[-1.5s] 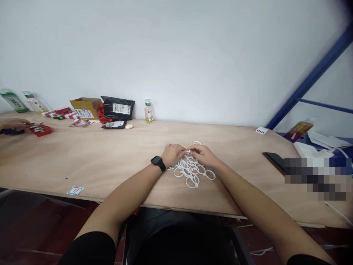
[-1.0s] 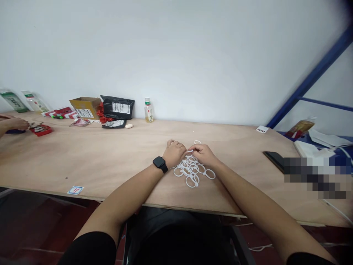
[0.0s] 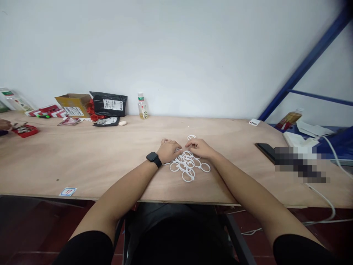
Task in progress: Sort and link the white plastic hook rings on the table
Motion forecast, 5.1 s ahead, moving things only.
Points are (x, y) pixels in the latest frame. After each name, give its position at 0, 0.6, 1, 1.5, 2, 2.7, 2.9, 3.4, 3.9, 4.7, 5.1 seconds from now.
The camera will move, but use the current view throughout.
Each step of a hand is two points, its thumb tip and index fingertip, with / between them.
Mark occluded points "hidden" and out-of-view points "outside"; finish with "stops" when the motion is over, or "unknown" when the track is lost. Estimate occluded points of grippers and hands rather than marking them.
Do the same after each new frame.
white plastic hook ring: hidden (183, 146) (183, 142) (186, 148) (179, 148) (177, 144) (178, 142) (182, 143) (185, 142) (186, 132) (186, 132)
left hand: (183, 151)/(182, 150) (184, 150)/(184, 145) (182, 144)/(182, 141) (185, 148)/(186, 146) (183, 146)/(183, 146) (179, 142)/(179, 143) (176, 139)/(176, 140) (178, 140)/(177, 141) (182, 143)/(181, 141) (180, 147)/(178, 150) (180, 147)/(178, 150)

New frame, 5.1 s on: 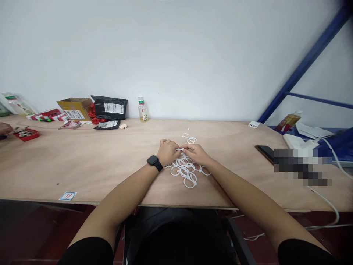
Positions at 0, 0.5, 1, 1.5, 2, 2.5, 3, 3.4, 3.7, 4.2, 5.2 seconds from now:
white plastic hook ring: (181, 149) (182, 150) (182, 150) (186, 143) (190, 140) (190, 140) (190, 140) hidden hidden hidden hidden
white plastic hook ring: hidden hidden hidden hidden (183, 157) (184, 150) (186, 152) (185, 146) (188, 141) (184, 142) (184, 142)
left hand: (180, 150)/(179, 153) (181, 150)/(179, 152) (184, 150)/(181, 153) (183, 149)/(182, 144) (183, 153)/(182, 152) (184, 151)/(184, 151) (187, 153)/(185, 154) (183, 148)/(183, 145) (177, 149)/(175, 149) (177, 152)/(178, 149) (183, 149)/(181, 151)
right hand: (183, 150)/(179, 149) (184, 150)/(179, 150) (186, 150)/(183, 151) (191, 145)/(186, 142) (188, 156)/(183, 156) (185, 150)/(183, 148) (187, 152)/(185, 151) (191, 147)/(184, 145) (193, 146)/(186, 142) (186, 154)/(180, 152) (187, 148)/(183, 148)

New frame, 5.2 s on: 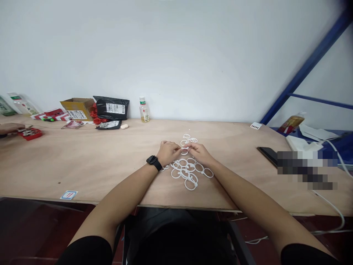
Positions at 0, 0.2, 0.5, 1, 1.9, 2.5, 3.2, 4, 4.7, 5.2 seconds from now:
white plastic hook ring: (184, 151) (186, 152) (186, 143) (186, 142) hidden hidden hidden hidden hidden hidden
white plastic hook ring: hidden hidden hidden hidden hidden hidden (182, 160) (185, 150) (187, 150) (185, 145)
left hand: (183, 149)/(181, 152) (185, 152)/(182, 155) (183, 151)/(183, 149) (184, 154)/(183, 153) (183, 151)/(183, 152) (186, 152)/(182, 154) (183, 160)/(185, 158) (182, 149)/(182, 147) (185, 152)/(183, 154) (181, 150)/(182, 144)
right hand: (187, 148)/(183, 148) (190, 150)/(185, 151) (191, 146)/(185, 141) (197, 156)/(193, 156) (186, 151)/(184, 151) (189, 152)/(185, 151) (192, 148)/(185, 144) (187, 148)/(183, 147) (192, 149)/(186, 150) (191, 145)/(185, 140)

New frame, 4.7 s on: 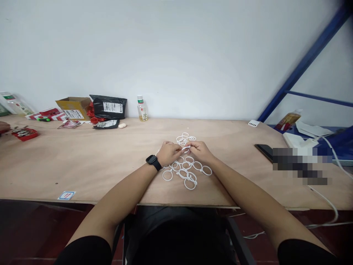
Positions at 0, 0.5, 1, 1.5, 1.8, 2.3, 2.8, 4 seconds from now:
white plastic hook ring: hidden (181, 160) (181, 156) (183, 148) (183, 147) (181, 152) (179, 152) hidden
white plastic hook ring: hidden hidden (190, 160) (190, 160) (190, 160) (189, 159) (189, 159) (186, 148)
left hand: (184, 151)/(182, 153) (180, 149)/(181, 143) (179, 154)/(180, 154) (181, 147)/(183, 143) (178, 147)/(183, 144) (177, 147)/(182, 148) (178, 146)/(179, 139) (183, 151)/(186, 147)
right hand: (191, 148)/(185, 149) (190, 144)/(184, 139) (186, 148)/(181, 147) (185, 149)/(186, 149) (184, 150)/(185, 150) (181, 154)/(182, 155) (189, 156)/(184, 155) (188, 147)/(187, 148)

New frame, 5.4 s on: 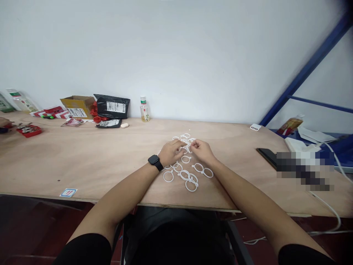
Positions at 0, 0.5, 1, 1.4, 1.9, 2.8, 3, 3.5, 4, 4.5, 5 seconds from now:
white plastic hook ring: (186, 160) (183, 155) (187, 149) (188, 149) hidden hidden hidden hidden hidden hidden hidden
white plastic hook ring: (208, 172) (208, 172) (208, 172) (208, 172) (199, 165) (193, 163) (192, 163) (187, 158) (182, 151) (190, 149) (194, 147)
left hand: (183, 151)/(186, 147) (183, 160)/(183, 160) (186, 154)/(188, 153) (202, 186)/(209, 172) (200, 182)/(199, 172) unknown
right hand: (191, 147)/(190, 148) (189, 148)/(186, 148) (187, 146)/(184, 146) (191, 145)/(185, 142) (191, 147)/(185, 142) (190, 147)/(184, 142) (191, 146)/(186, 144) (190, 148)/(184, 146) (184, 152)/(181, 149) (191, 146)/(187, 143) (192, 143)/(191, 141)

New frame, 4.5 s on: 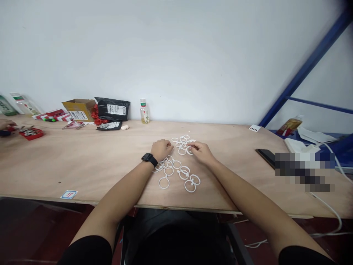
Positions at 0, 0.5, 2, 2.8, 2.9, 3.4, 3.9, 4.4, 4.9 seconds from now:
white plastic hook ring: hidden hidden (169, 156) (174, 149) (174, 149) (176, 147) (173, 148) (176, 142) (173, 143)
white plastic hook ring: (177, 164) (177, 164) (177, 164) (177, 164) (177, 164) (177, 164) (177, 164) (180, 163) (186, 149)
left hand: (173, 145)/(170, 146) (166, 149)/(163, 150) (167, 160)/(170, 157) (171, 147)/(177, 145) (173, 146)/(178, 144) (174, 148)/(178, 149) (170, 145)/(174, 148) (172, 146)/(176, 144) (171, 155)/(171, 157)
right hand: (190, 147)/(186, 145) (192, 145)/(191, 142) (191, 146)/(190, 144) (195, 147)/(192, 150) (195, 147)/(191, 149) (189, 150)/(184, 146) (183, 157)/(179, 156) (181, 161)/(177, 159) (187, 150)/(184, 147)

